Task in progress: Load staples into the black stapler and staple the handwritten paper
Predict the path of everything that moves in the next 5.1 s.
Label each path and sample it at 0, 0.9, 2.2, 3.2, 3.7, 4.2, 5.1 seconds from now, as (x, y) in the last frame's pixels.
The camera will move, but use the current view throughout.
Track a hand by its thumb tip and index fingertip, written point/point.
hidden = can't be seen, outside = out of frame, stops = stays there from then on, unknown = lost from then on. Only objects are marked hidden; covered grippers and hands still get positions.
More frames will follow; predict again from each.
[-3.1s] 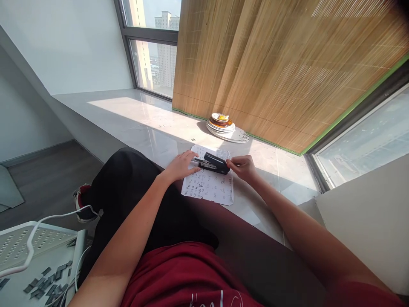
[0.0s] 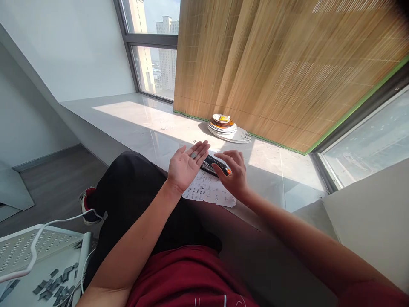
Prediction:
short strip of staples: (195, 157) (226, 147) (236, 152) stops
short strip of staples: (194, 142) (194, 142) hidden (193, 150) (186, 162) (186, 163) hidden
left hand: (187, 146)/(199, 138) (195, 150)/(202, 151) (185, 148)/(190, 147) (191, 153)/(196, 152) (198, 167)/(198, 163) (198, 169)/(198, 165) (204, 170)/(203, 162)
right hand: (214, 163)/(213, 155) (227, 151)/(226, 151) (243, 153)/(238, 154) (211, 170)/(210, 165) (210, 172)/(208, 167) stops

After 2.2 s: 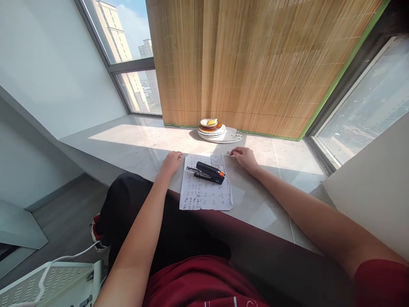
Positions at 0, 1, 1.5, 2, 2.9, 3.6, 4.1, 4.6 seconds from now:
black stapler: (208, 173) (204, 172) (205, 175) (206, 175) (205, 176) (240, 161) (229, 164) (224, 165)
short strip of staples: hidden (185, 160) (180, 174) (181, 175) hidden hidden hidden hidden
left hand: (179, 159)/(184, 157) (183, 164)/(188, 162) (192, 176)/(192, 172) (192, 178)/(192, 174) (197, 178)/(195, 170) (190, 177)/(195, 173) (214, 179)/(220, 171) (214, 183)/(219, 173)
right hand: (235, 153)/(230, 155) (205, 176)/(204, 171) (205, 178)/(202, 174) (205, 178)/(202, 172) (201, 181)/(199, 172) (238, 164)/(236, 158) (225, 168)/(223, 160) (220, 168)/(215, 159)

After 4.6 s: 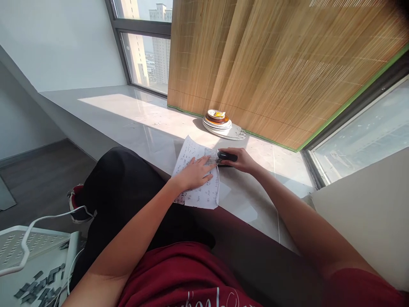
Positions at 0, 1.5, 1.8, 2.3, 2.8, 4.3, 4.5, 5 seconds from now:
black stapler: (226, 159) (216, 161) (216, 161) (218, 160) (217, 161) hidden (214, 152) (217, 175)
handwritten paper: (197, 174) (198, 174) (198, 174) (198, 174) (198, 175) (198, 176) (195, 178) (230, 185)
left hand: (212, 175)/(218, 167) (214, 175)/(218, 168) (214, 175)/(219, 168) (213, 175)/(219, 167) (214, 175)/(219, 168) (213, 172)/(218, 164) (195, 151)/(202, 149) (169, 150)/(177, 152)

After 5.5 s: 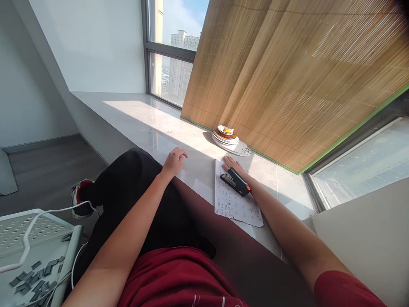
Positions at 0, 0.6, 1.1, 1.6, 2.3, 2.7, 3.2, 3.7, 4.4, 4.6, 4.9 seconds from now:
black stapler: (235, 181) (235, 181) (235, 181) (235, 181) (235, 181) (235, 181) (211, 170) (212, 170) (210, 169) (214, 168) (208, 169)
handwritten paper: (236, 194) (195, 176) (217, 180) (201, 180) (212, 182) stops
left hand: (179, 157)/(187, 159) (171, 155)/(177, 154) (175, 154)/(182, 155) (190, 162)/(194, 161) (197, 169)/(201, 167) (196, 170)/(200, 167) (200, 174)/(199, 163) (200, 173)/(200, 164) (201, 174)/(199, 163) (201, 166)/(197, 154) (189, 152)/(197, 154)
right hand: (222, 165)/(222, 158) (193, 153)/(194, 147) (209, 156)/(210, 151) (196, 155)/(199, 145) (204, 157)/(203, 150) (226, 161)/(223, 162) (215, 175)/(214, 166) (231, 163)/(233, 176) (212, 171)/(213, 167) (215, 170)/(214, 167) (213, 176)/(206, 172)

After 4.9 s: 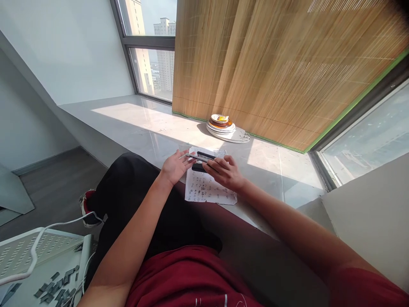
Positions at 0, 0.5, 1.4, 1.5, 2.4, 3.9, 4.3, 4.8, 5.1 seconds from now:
black stapler: (205, 162) (209, 164) (208, 165) (208, 165) (206, 162) (208, 165) (217, 159) (208, 169) (221, 156)
short strip of staples: hidden (164, 150) (232, 150) (234, 152) (232, 149) (232, 149) (232, 149) (232, 149) hidden
left hand: (181, 148)/(191, 149) (169, 146)/(171, 143) (183, 137)/(185, 142) (184, 140)/(185, 140) (184, 148)/(186, 150) (195, 165)/(196, 163) (194, 161)/(195, 160) (202, 171)/(200, 162) (205, 166)/(206, 162)
right hand: (210, 170)/(202, 167) (206, 164)/(209, 160) (230, 150)/(228, 152) (234, 153)/(232, 153) (208, 163)/(207, 153) (209, 168)/(205, 158) (217, 162)/(214, 153) (209, 172)/(203, 163) (222, 160)/(218, 149)

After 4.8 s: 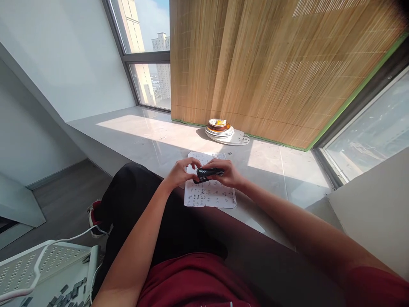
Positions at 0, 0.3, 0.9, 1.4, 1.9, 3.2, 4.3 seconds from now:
black stapler: (208, 174) (220, 161) (240, 164) (231, 163) (227, 163) (226, 162) (234, 162)
left hand: (201, 177)/(199, 168) (204, 172)/(205, 168) (219, 181)/(223, 172) (218, 184)/(225, 172) stops
right hand: (207, 178)/(202, 169) (220, 165)/(216, 154) (236, 166)/(230, 156) (228, 163)/(221, 155) (226, 162)/(217, 157) (225, 163)/(217, 156) (232, 164)/(226, 155)

